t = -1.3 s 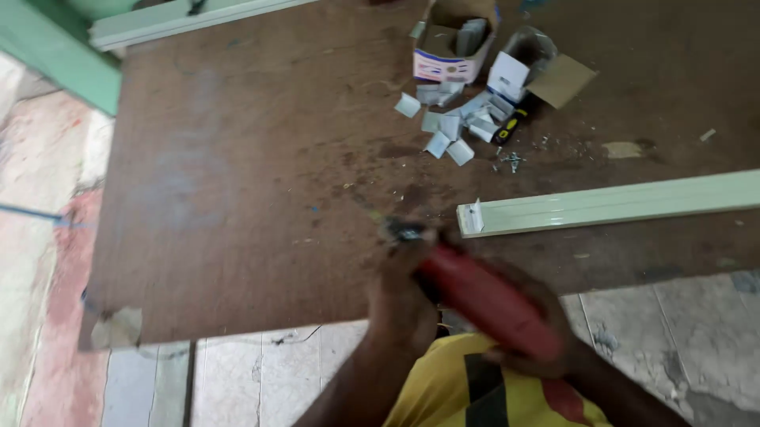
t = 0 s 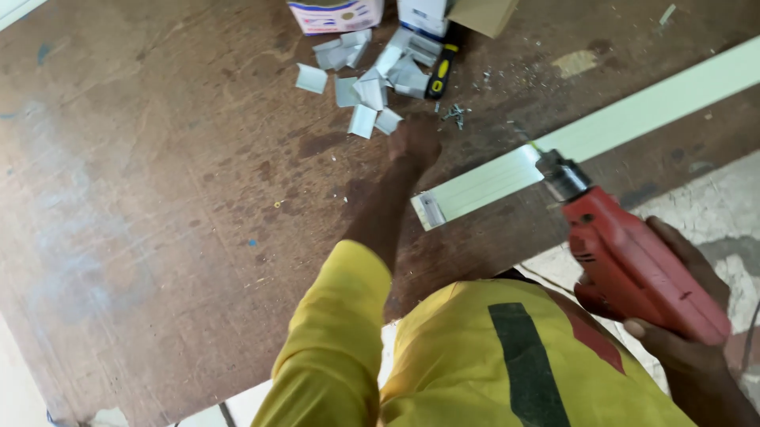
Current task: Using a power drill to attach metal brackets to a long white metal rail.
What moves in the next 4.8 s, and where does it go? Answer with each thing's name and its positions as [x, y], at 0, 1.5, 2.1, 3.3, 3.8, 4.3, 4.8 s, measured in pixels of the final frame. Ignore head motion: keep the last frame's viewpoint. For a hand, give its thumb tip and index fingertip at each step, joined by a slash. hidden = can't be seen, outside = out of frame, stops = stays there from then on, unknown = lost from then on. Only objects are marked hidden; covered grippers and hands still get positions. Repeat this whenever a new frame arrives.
red power drill: [629, 261] [559, 312] [533, 307] [490, 302] [508, 312] [495, 304] [483, 302]
small screw: hidden [433, 201] [451, 233] [432, 239] [442, 236] [434, 235] [426, 233]
left hand: [430, 140]/[428, 125] [414, 220]/[422, 219] [449, 236]/[445, 239] [448, 239]/[444, 241] [450, 238]/[447, 241] [444, 238]/[442, 237] [438, 239]/[434, 240]
right hand: [621, 314]/[657, 219] [570, 376]/[573, 282] [541, 366]/[553, 279] [491, 349]/[492, 263] [506, 359]/[508, 270] [495, 354]/[492, 264] [491, 349]/[478, 257]

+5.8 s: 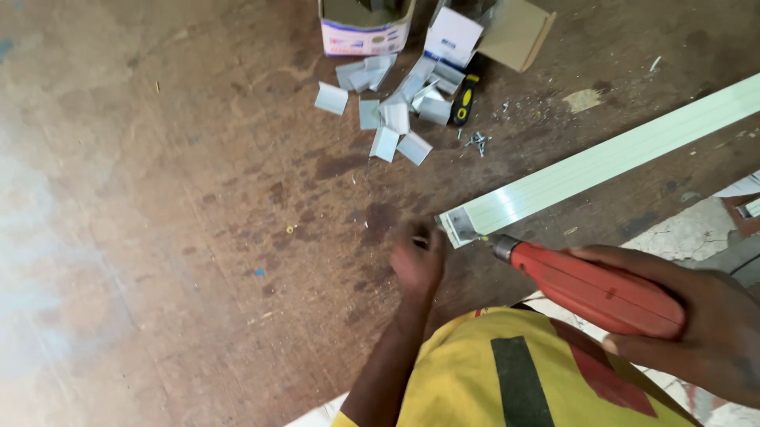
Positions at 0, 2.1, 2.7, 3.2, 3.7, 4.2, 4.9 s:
red power drill: [588, 288] [609, 331] [579, 313] [575, 312] [558, 313] [566, 323] [566, 319]
small screw: hidden [465, 245] [483, 240] [482, 237] stops
left hand: [437, 229]/[429, 226] [458, 247]/[470, 254] [482, 253]/[474, 251] [483, 254]/[478, 253] [486, 248]/[477, 258] stops
right hand: [610, 344]/[584, 257] [654, 381]/[643, 291] [581, 366]/[589, 281] [575, 365]/[582, 278] [563, 364]/[550, 272] [586, 371]/[558, 276] [583, 363]/[559, 274]

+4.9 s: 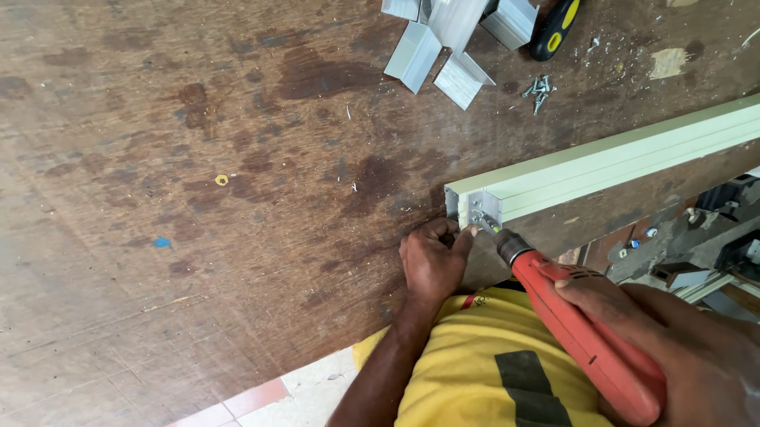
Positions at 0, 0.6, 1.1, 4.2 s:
red power drill: [582, 330] [578, 326] [571, 312] [598, 276]
long white metal rail: [603, 161] [603, 161] [603, 161] [497, 178]
left hand: [473, 230]/[463, 239] [474, 231]/[465, 237] [477, 236]/[463, 242] outside/[84, 389]
right hand: [599, 381]/[578, 275] [592, 375]/[577, 274] [578, 370]/[570, 259] [597, 330]/[600, 257]

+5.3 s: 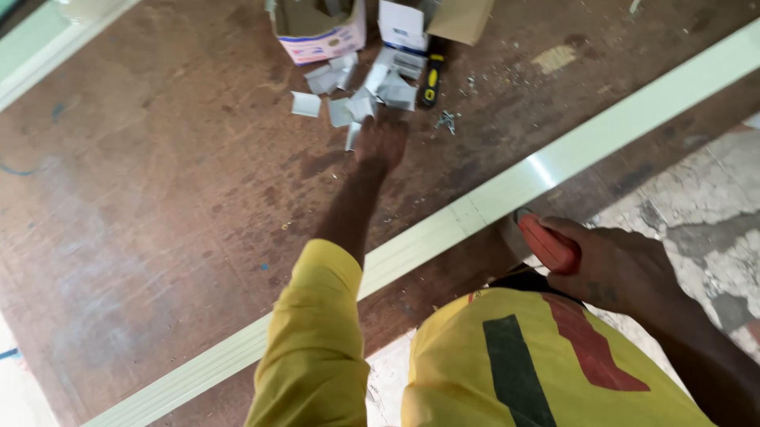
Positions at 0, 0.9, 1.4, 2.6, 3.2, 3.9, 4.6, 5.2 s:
red power drill: [547, 242] [549, 244] [547, 244] [547, 243] hidden hidden [655, 302] [648, 301]
metal angle bracket: hidden [465, 226] [466, 213] [466, 235] [466, 235] [466, 235] [466, 235] [461, 255]
small screw: hidden hidden hidden hidden hidden [439, 211] [470, 203] [475, 207]
left hand: [397, 140]/[398, 125] [461, 237]/[456, 215] [450, 228]/[451, 219] [421, 139]/[416, 134] [405, 229]/[402, 233] [429, 214]/[445, 216] [480, 270]/[450, 223] [479, 262]/[451, 225]

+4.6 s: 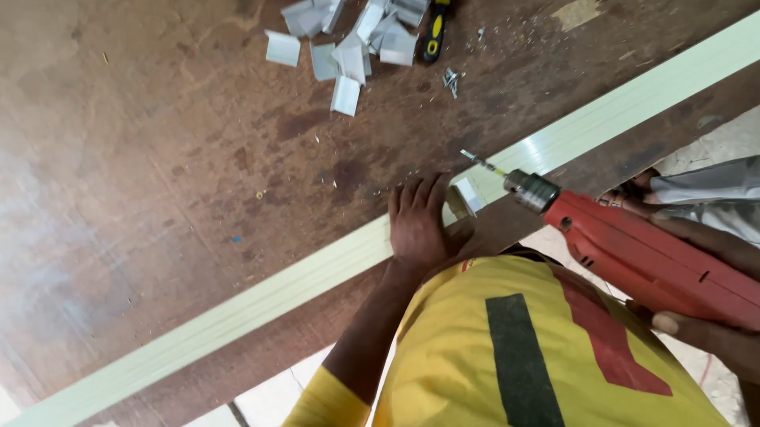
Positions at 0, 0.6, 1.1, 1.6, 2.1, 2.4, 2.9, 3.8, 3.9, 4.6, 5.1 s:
red power drill: [647, 261] [639, 261] [636, 260] [617, 263] [564, 257] [562, 251] [558, 244] [541, 252] [537, 246] [520, 219] [575, 119]
small screw: [468, 154] [471, 161] [472, 163] [472, 172] [465, 197] [468, 195] [465, 192] [462, 185] [459, 184] hidden hidden
left hand: [470, 227]/[445, 175] [469, 220]/[443, 180] [465, 223]/[448, 182] [466, 223]/[448, 180] [467, 218]/[453, 181] [468, 218]/[453, 179] [472, 217]/[456, 178] stops
right hand: [656, 317]/[655, 227] [656, 320]/[661, 232] [655, 316]/[663, 231] [630, 313]/[631, 229] [570, 306]/[574, 221] [571, 306]/[573, 219] [565, 297]/[564, 212] [562, 302]/[535, 212] [551, 291]/[524, 200] [536, 268]/[522, 189] [571, 165]/[587, 95]

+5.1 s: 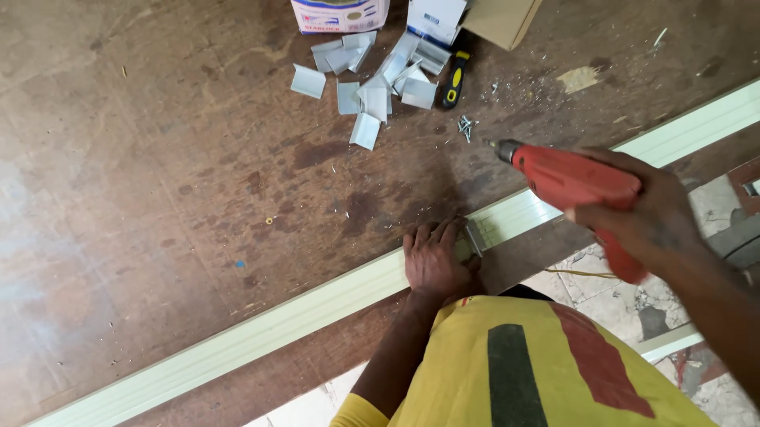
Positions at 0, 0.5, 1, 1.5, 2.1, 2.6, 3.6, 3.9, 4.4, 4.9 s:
red power drill: [576, 184] [550, 171] [567, 205] [550, 187] [572, 218] [562, 213] [561, 222] [564, 245] [555, 265] [548, 272]
small screw: hidden hidden hidden hidden [466, 175] [472, 183] [464, 188] [451, 208] [436, 232] [438, 235]
left hand: [474, 259]/[460, 219] [477, 265]/[456, 213] [446, 242]/[431, 216] [448, 242]/[436, 220] [444, 239]/[429, 215] [441, 239]/[430, 225] [436, 236]/[428, 221] [443, 234]/[424, 213] [443, 234]/[438, 222] [444, 234]/[440, 223]
right hand: [574, 225]/[585, 164] [547, 187]/[548, 156] [571, 230]/[573, 183] [546, 208]/[551, 161] [574, 244]/[575, 194] [557, 238]/[562, 190] [563, 249]/[564, 198] [570, 281]/[569, 217] [570, 309]/[562, 241] [559, 316]/[555, 247]

